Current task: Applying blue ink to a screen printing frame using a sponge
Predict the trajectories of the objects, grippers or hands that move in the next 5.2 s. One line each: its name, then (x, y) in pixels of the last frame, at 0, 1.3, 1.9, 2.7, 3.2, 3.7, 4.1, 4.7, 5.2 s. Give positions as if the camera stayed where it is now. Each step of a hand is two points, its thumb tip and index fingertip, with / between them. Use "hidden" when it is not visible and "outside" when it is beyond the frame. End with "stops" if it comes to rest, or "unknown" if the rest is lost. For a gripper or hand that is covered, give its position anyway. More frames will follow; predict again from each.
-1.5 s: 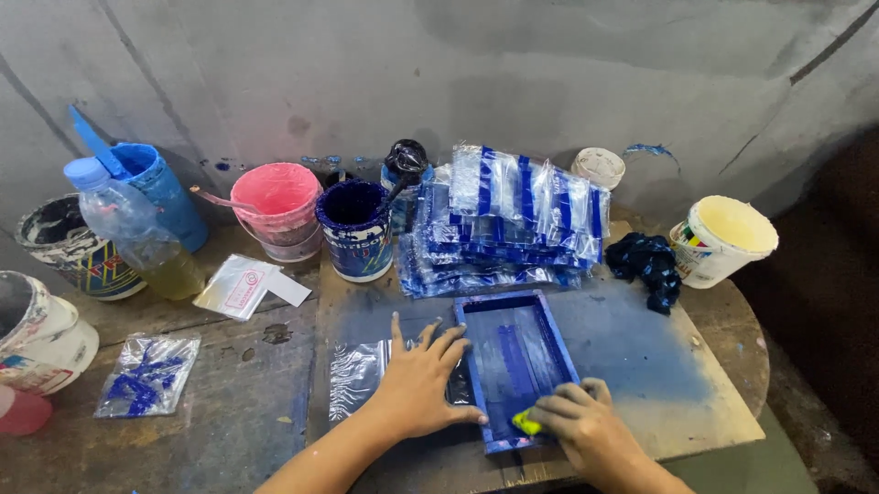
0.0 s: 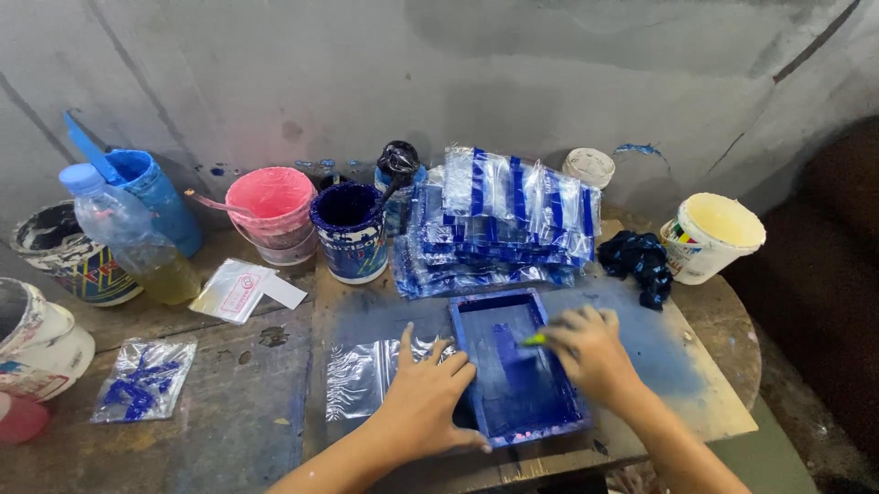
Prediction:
yellow sponge squeegee: (533, 342) (507, 325) (532, 400) (527, 354) (523, 344) (502, 332) (527, 413) (473, 312) (508, 429)
left hand: (492, 454)/(468, 379) (492, 450)/(470, 375) (491, 439)/(470, 379) (479, 409)/(461, 331) (478, 403)/(461, 334) stops
right hand: (552, 342)/(539, 335) (522, 328)/(513, 318) (556, 403)/(539, 394) (550, 352)/(527, 349) (542, 342)/(526, 338) (523, 333)/(505, 330) (548, 415)/(528, 410) (488, 312)/(479, 312) (535, 433)/(510, 425)

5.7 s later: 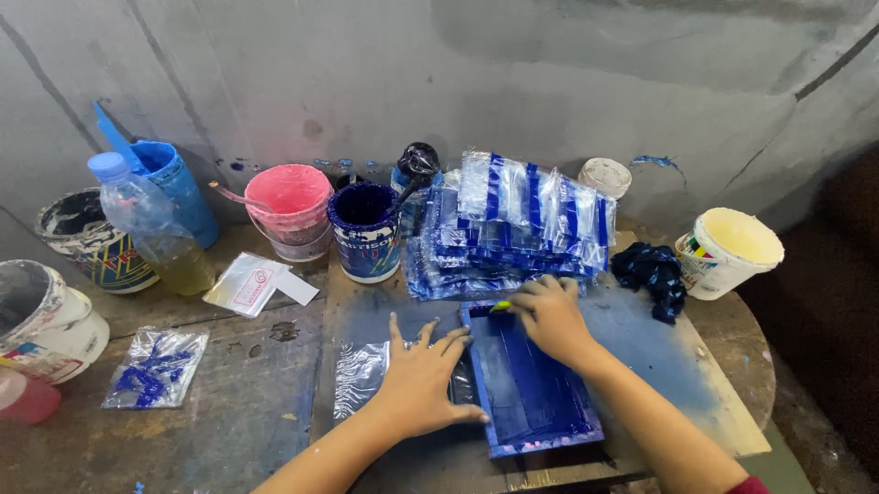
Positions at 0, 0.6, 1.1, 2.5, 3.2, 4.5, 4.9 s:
yellow sponge squeegee: (500, 307) (537, 433) (521, 305) (530, 324) (554, 385) (528, 323) (550, 408)
left hand: (492, 420)/(469, 333) (494, 423)/(476, 344) (502, 453)/(485, 394) (500, 466)/(481, 409) (500, 471)/(479, 409) (487, 426)/(471, 340) (488, 428)/(468, 340)
right hand: (517, 307)/(509, 304) (561, 433)/(539, 426) (537, 306)/(530, 302) (550, 320)/(535, 319) (568, 386)/(556, 383) (546, 324)/(535, 320) (575, 404)/(554, 401)

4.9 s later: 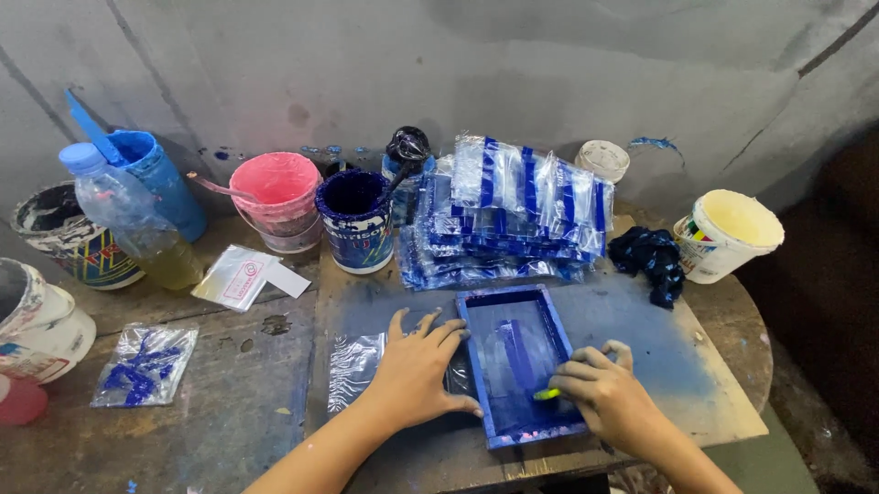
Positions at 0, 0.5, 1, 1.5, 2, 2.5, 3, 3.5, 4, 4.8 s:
yellow sponge squeegee: (547, 395) (502, 292) (530, 407) (484, 298) (505, 393) (512, 318) (520, 381) (531, 334) (530, 348) (521, 290)
right hand: (571, 392)/(550, 389) (516, 292)/(510, 293) (557, 406)/(531, 403) (498, 297)/(490, 295) (532, 388)/(507, 388) (528, 320)/(521, 322) (551, 375)/(526, 379) (551, 334)/(535, 335) (555, 348)/(535, 349) (536, 290)/(526, 288)

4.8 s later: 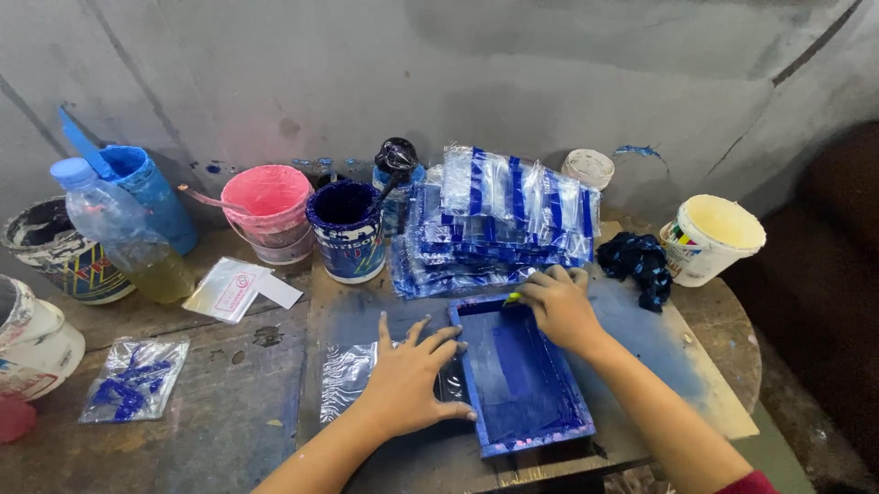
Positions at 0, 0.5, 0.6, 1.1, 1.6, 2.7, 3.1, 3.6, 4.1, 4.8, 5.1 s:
yellow sponge squeegee: (512, 298) (546, 403) (553, 420) (499, 325) (530, 415) (534, 392) (491, 306) (518, 408) (478, 310) (512, 419) (498, 308)
left hand: (478, 419)/(463, 348) (477, 420)/(461, 350) (478, 421)/(463, 349) (479, 419)/(464, 347) (477, 419)/(464, 347) (479, 420)/(463, 345) (482, 455)/(466, 382) (484, 458)/(464, 394) (479, 450)/(461, 395) (481, 443)/(461, 394) (485, 452)/(464, 391)
right hand: (527, 297)/(517, 296) (573, 404)/(549, 395) (577, 418)/(556, 412) (516, 327)/(507, 320) (553, 425)/(535, 411) (554, 391)/(533, 391) (507, 302)/(496, 299) (550, 411)/(519, 402) (492, 308)/(487, 306) (537, 409)/(518, 411) (516, 306)/(506, 300)

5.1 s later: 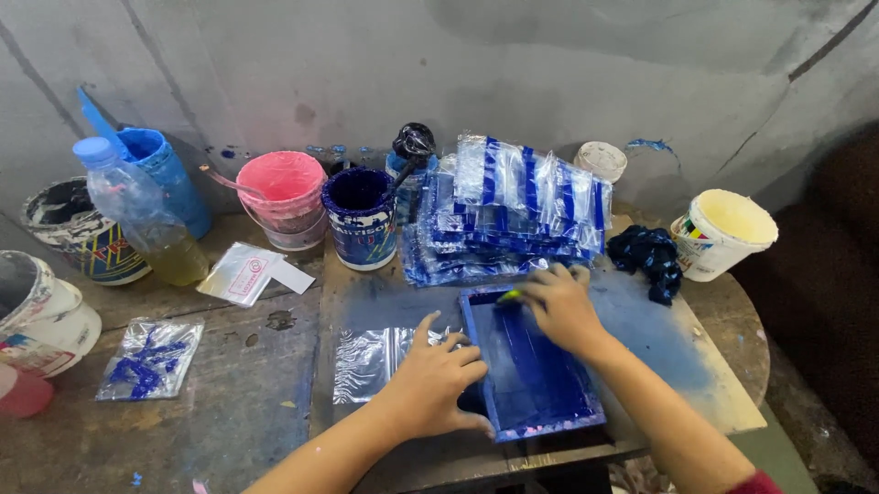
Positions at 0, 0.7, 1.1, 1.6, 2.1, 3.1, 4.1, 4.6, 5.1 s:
yellow sponge squeegee: (508, 298) (543, 411) (524, 290) (550, 397) (553, 411) (559, 417) (543, 309) (511, 278) (552, 269)
left hand: (494, 438)/(473, 379) (488, 434)/(471, 383) (486, 428)/(474, 380) (486, 427)/(472, 381) (487, 427)/(476, 379) (486, 420)/(474, 377) (487, 416)/(471, 377) (487, 412)/(472, 375) (484, 408)/(470, 375)
right hand: (525, 297)/(515, 291) (564, 407)/(544, 404) (536, 288)/(528, 288) (577, 396)/(551, 388) (576, 418)/(559, 405) (558, 361)/(548, 362) (549, 297)/(542, 306) (523, 274)/(504, 273) (570, 303)/(577, 314)

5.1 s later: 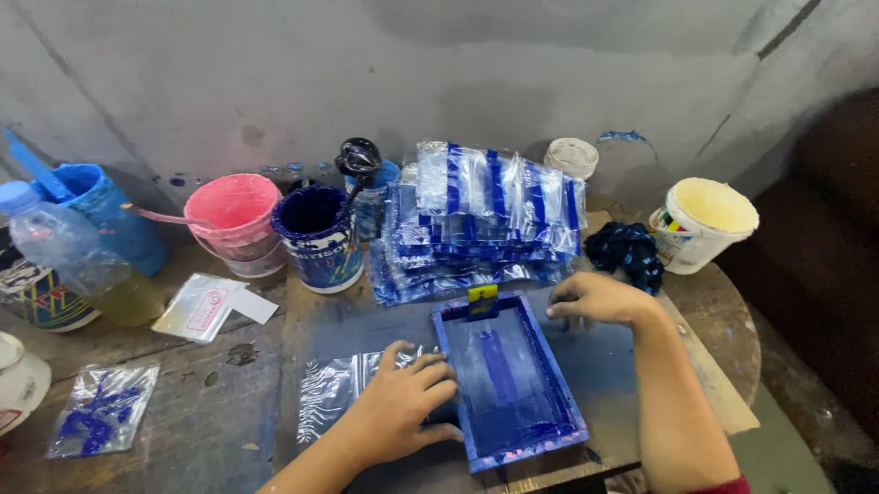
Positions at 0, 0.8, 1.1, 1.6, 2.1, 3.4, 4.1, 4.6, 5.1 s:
blue screen printing frame: (507, 379) (507, 379) (505, 381) (505, 381) (512, 375) (539, 356) (434, 348) (438, 387) (436, 387)
clear plastic bag: (356, 392) (397, 391) (390, 393) (384, 395) (391, 391) (401, 386) (363, 399) stops
left hand: (462, 436)/(446, 401) (379, 395)/(381, 360) (336, 406)/(350, 358) (321, 412)/(331, 384) (323, 413)/(331, 384) (333, 401)/(340, 347) (370, 344)/(346, 288) (376, 341)/(370, 299) (384, 346)/(366, 316)
right hand: (548, 314)/(556, 324) (553, 391)/(556, 370) (558, 391)/(558, 374) (563, 392)/(558, 372) (566, 391)/(561, 372) (600, 376)/(595, 361) (485, 344)/(493, 337) (493, 404)/(497, 391) (516, 326)/(507, 318)

